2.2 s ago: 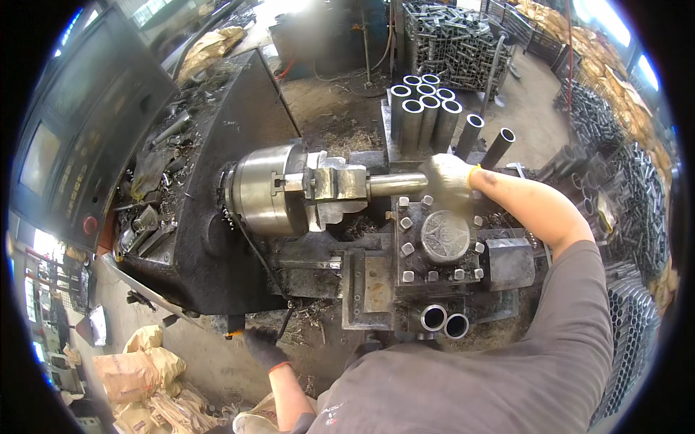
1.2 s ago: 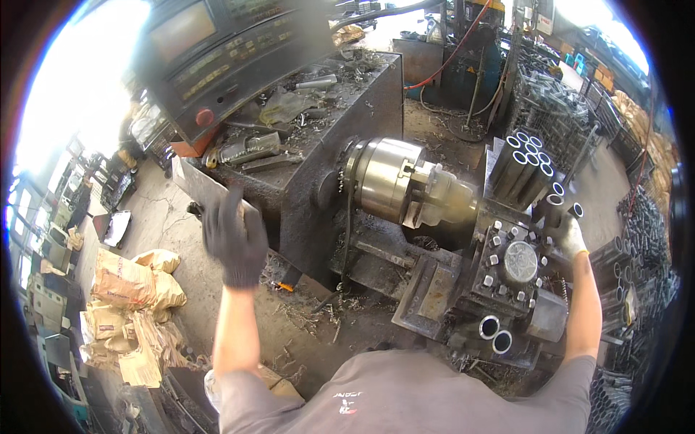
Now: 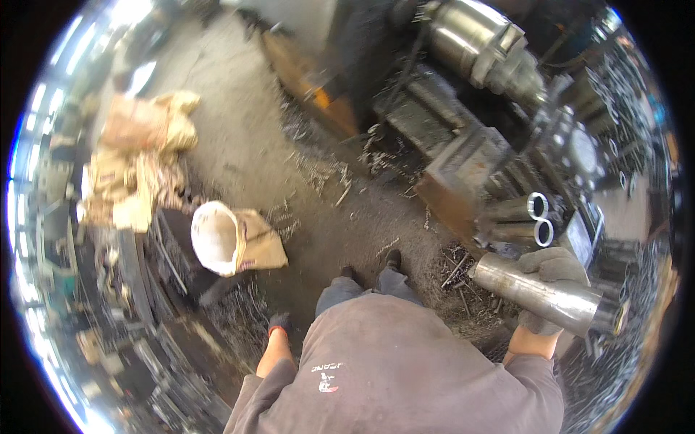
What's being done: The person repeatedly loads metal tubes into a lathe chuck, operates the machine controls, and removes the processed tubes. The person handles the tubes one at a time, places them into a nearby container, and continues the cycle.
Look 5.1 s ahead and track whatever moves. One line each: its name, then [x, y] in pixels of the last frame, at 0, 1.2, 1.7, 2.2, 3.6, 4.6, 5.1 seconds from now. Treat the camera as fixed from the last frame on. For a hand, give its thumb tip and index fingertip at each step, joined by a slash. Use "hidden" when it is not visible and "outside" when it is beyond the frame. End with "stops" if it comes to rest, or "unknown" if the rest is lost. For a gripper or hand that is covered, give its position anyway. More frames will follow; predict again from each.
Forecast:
steel tube: [543, 294] [185, 390] [185, 395] stops
steel tube: hidden [192, 433] [192, 433] [192, 433] [191, 419] [152, 287] hidden
left hand: [290, 311]/[286, 310] [332, 376]/[337, 375] outside [332, 433]/[336, 432] [194, 422]/[181, 430] [197, 424]/[187, 431] [192, 432]/outside
right hand: [522, 293]/[534, 279] [199, 388]/[190, 389] [159, 408]/[160, 417] [180, 427]/[187, 430] [193, 415]/[197, 414] [161, 290]/[162, 282] [188, 401]/[186, 403]

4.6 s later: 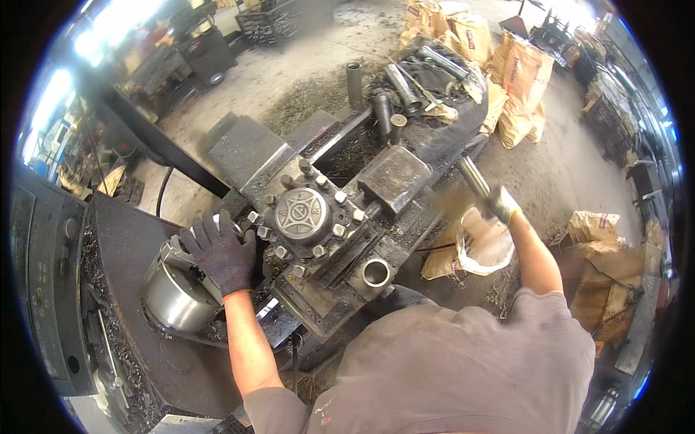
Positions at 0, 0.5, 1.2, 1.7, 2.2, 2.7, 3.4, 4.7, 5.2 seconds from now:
steel tube: [376, 277] [366, 280] [264, 200] [261, 200] [223, 234] [215, 254] [215, 254] hidden hidden
left hand: [246, 234]/[221, 212] [245, 252]/[223, 237] [263, 428]/[270, 417] [262, 421]/[270, 418] [266, 417]/[268, 410] [159, 345]/[130, 343] [288, 348]/[281, 348] [489, 383]/[489, 374] [557, 330]/[555, 323]
right hand: [476, 200]/[482, 201] [366, 286]/[348, 271] [291, 186]/[286, 183] [288, 185]/[285, 182] [239, 224]/[213, 205] [364, 293]/[344, 291] [372, 320]/[357, 327] [364, 426]/[366, 422] outside

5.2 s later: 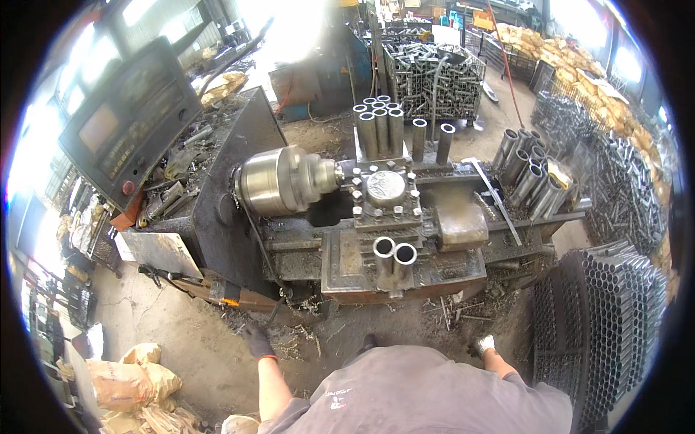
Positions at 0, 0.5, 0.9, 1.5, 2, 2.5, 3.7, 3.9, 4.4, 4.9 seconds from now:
steel tube: [337, 174] [337, 174] [337, 174] [352, 181] [395, 183] [366, 167] hidden hidden hidden [386, 175]
steel tube: [384, 257] [384, 257] [384, 257] [384, 257] [384, 257] [384, 257] [366, 176] [367, 180] [342, 178] [337, 172]
left hand: [258, 323]/[255, 327] [224, 313]/[232, 309] [302, 361]/[297, 360] [323, 366]/[326, 367] [316, 368]/[313, 367] [369, 286]/[361, 265] [287, 294]/[292, 297] [240, 322]/[251, 323] [213, 323]/[227, 328] [219, 322]/[226, 321]
right hand: [471, 342]/[472, 345] [506, 228]/[506, 221] [365, 159]/[358, 145] [358, 189]/[357, 185] [420, 185]/[418, 180] [394, 179]/[388, 167] [393, 182]/[396, 174] [393, 190]/[397, 182] [355, 186]/[350, 180] [402, 180]/[401, 175]

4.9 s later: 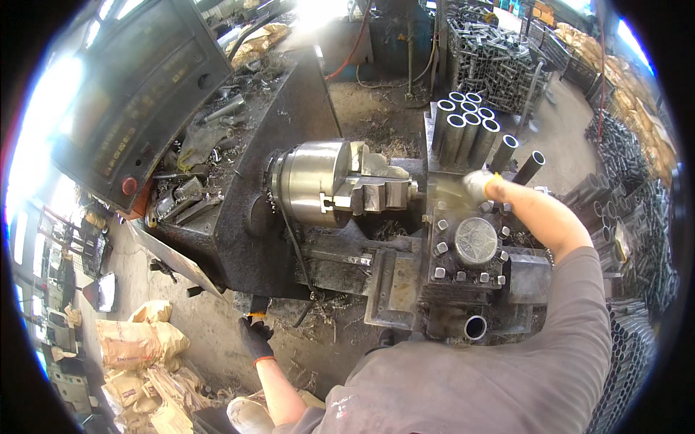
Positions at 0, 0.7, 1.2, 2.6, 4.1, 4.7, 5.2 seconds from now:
steel tube: [454, 187] [579, 223] [511, 351] outside outside stops
left hand: [240, 318]/[247, 316] [174, 151]/[149, 137] [300, 320]/[296, 318] outside outside outside outside
right hand: [471, 197]/[470, 189] [567, 225]/[574, 213] [497, 355]/[506, 338] outside outside unknown

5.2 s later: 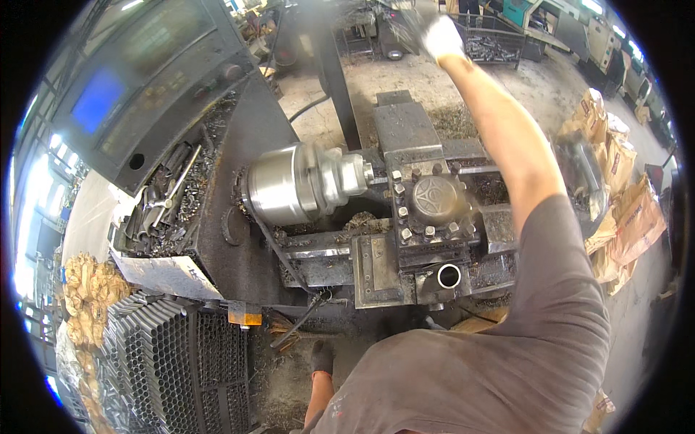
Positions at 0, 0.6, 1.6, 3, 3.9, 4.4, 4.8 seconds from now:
steel tube: [440, 283] [440, 283] [440, 283] [349, 164] [355, 169] hidden hidden
steel tube: [366, 173] [373, 174] [526, 259] hidden hidden hidden hidden
left hand: [330, 344]/[326, 341] [362, 246]/[352, 225] [375, 182]/[363, 151] [243, 331]/[250, 327] [231, 123]/[202, 103] [356, 428]/[358, 430] outside
right hand: [413, 40]/[412, 38] [383, 182]/[384, 175] [515, 284]/[519, 264] [372, 171]/[355, 146] [472, 256]/[461, 241] [339, 358]/[327, 354] [295, 409]/[290, 405]

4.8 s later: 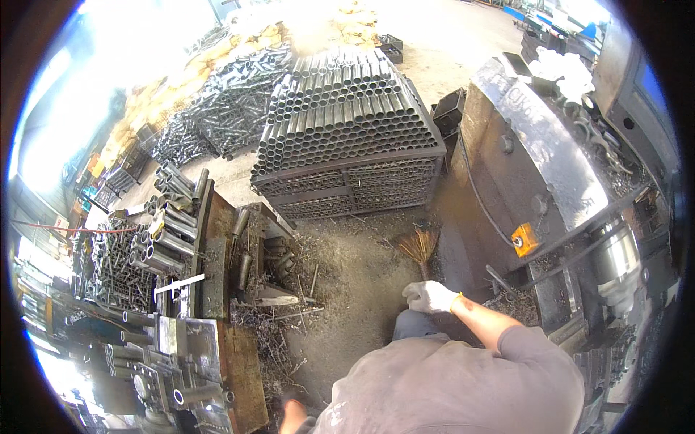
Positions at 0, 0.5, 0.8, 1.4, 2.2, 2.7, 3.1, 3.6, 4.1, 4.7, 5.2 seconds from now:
steel tube: hidden hidden [388, 90] [400, 79] [250, 401] outside [207, 420] [207, 418] [213, 419] [213, 419] outside
steel tube: hidden hidden [397, 84] [408, 86] [232, 359] [184, 377] [189, 388] [183, 397] stops
left hand: [302, 380]/[301, 383] [329, 343]/[328, 346] [320, 309]/[319, 311] [331, 305]/[332, 312] [254, 394]/[241, 396] [197, 427]/[191, 430] [213, 410]/[206, 411] [211, 410]/[201, 412] outside outside [173, 433]/outside
right hand: [412, 302]/[407, 291] [388, 107]/[402, 97] [387, 89]/[396, 82] [408, 86]/[408, 78] [242, 347]/[234, 352] [195, 380]/[181, 378] [199, 390]/[184, 383] [160, 390]/[150, 391] [158, 404]/[162, 403] [137, 393]/[137, 392] [160, 384]/[159, 386]

